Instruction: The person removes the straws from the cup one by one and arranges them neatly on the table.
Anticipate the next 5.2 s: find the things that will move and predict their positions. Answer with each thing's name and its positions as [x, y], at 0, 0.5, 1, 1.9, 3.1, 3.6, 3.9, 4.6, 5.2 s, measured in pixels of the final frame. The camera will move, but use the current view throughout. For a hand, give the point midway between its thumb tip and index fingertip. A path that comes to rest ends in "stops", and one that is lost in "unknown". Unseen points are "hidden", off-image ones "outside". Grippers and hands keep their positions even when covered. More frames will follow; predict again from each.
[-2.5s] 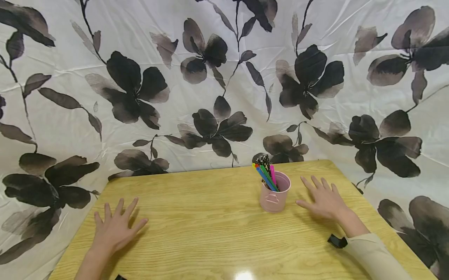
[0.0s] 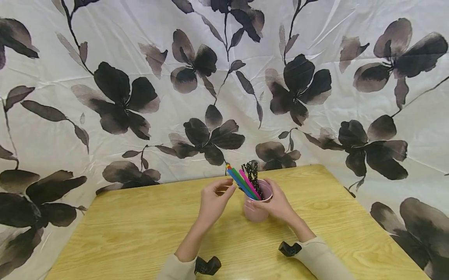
blue straw: [241, 184] [245, 182] [254, 177] [209, 158] [228, 196] [229, 203] stops
left hand: [228, 183] [234, 178] [228, 170] [185, 130] [216, 175] [218, 181] [220, 183] stops

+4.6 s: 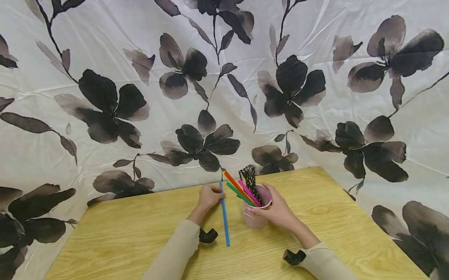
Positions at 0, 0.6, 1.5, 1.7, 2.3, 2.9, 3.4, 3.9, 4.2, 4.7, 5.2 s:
green straw: [241, 194] [241, 194] [241, 194] [241, 194] [241, 194] [241, 194] [241, 194] [243, 196] [242, 194] [224, 185] [201, 178]
left hand: [218, 192] [218, 191] [218, 193] [219, 192] [218, 192] [214, 191] [223, 192] [233, 192] [229, 188] [201, 172] [184, 160]

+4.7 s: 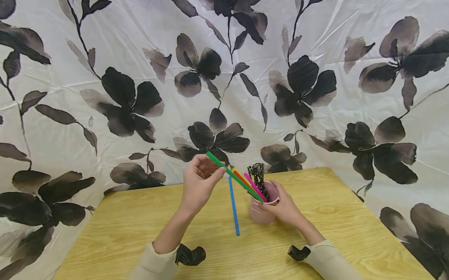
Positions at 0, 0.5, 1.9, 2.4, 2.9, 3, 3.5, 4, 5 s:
green straw: [236, 178] [214, 170] [217, 203] [220, 204] [223, 204] stops
left hand: [214, 165] [198, 153] [209, 176] [213, 179] [215, 182] [215, 182] [218, 185] stops

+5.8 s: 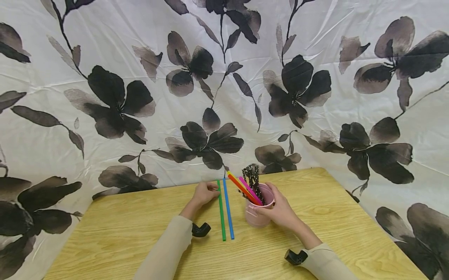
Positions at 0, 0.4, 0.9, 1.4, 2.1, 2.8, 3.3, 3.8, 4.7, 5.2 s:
yellow straw: [243, 186] [243, 186] [243, 186] [245, 191] [235, 188] [190, 171] [181, 176] [188, 189] [202, 203] [205, 207]
left hand: [213, 189] [211, 187] [223, 184] [234, 188] [218, 181] [168, 159] [168, 152] [181, 161] [197, 179] [199, 185]

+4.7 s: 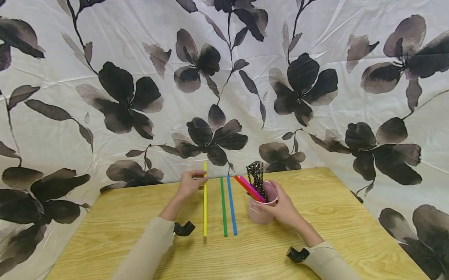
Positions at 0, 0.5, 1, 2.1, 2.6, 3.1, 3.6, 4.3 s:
yellow straw: [206, 198] [208, 202] [212, 205] [213, 206] stops
left hand: [201, 174] [204, 181] [207, 184] [210, 187] [211, 188] [210, 187] [206, 186] [210, 190]

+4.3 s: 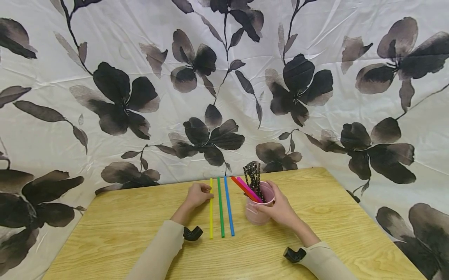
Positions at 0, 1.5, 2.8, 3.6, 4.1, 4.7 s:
orange straw: [246, 190] [246, 190] [222, 178] [191, 183] [189, 189] [193, 199]
left hand: [207, 191] [222, 187] [196, 161] [176, 154] [181, 162] [188, 171]

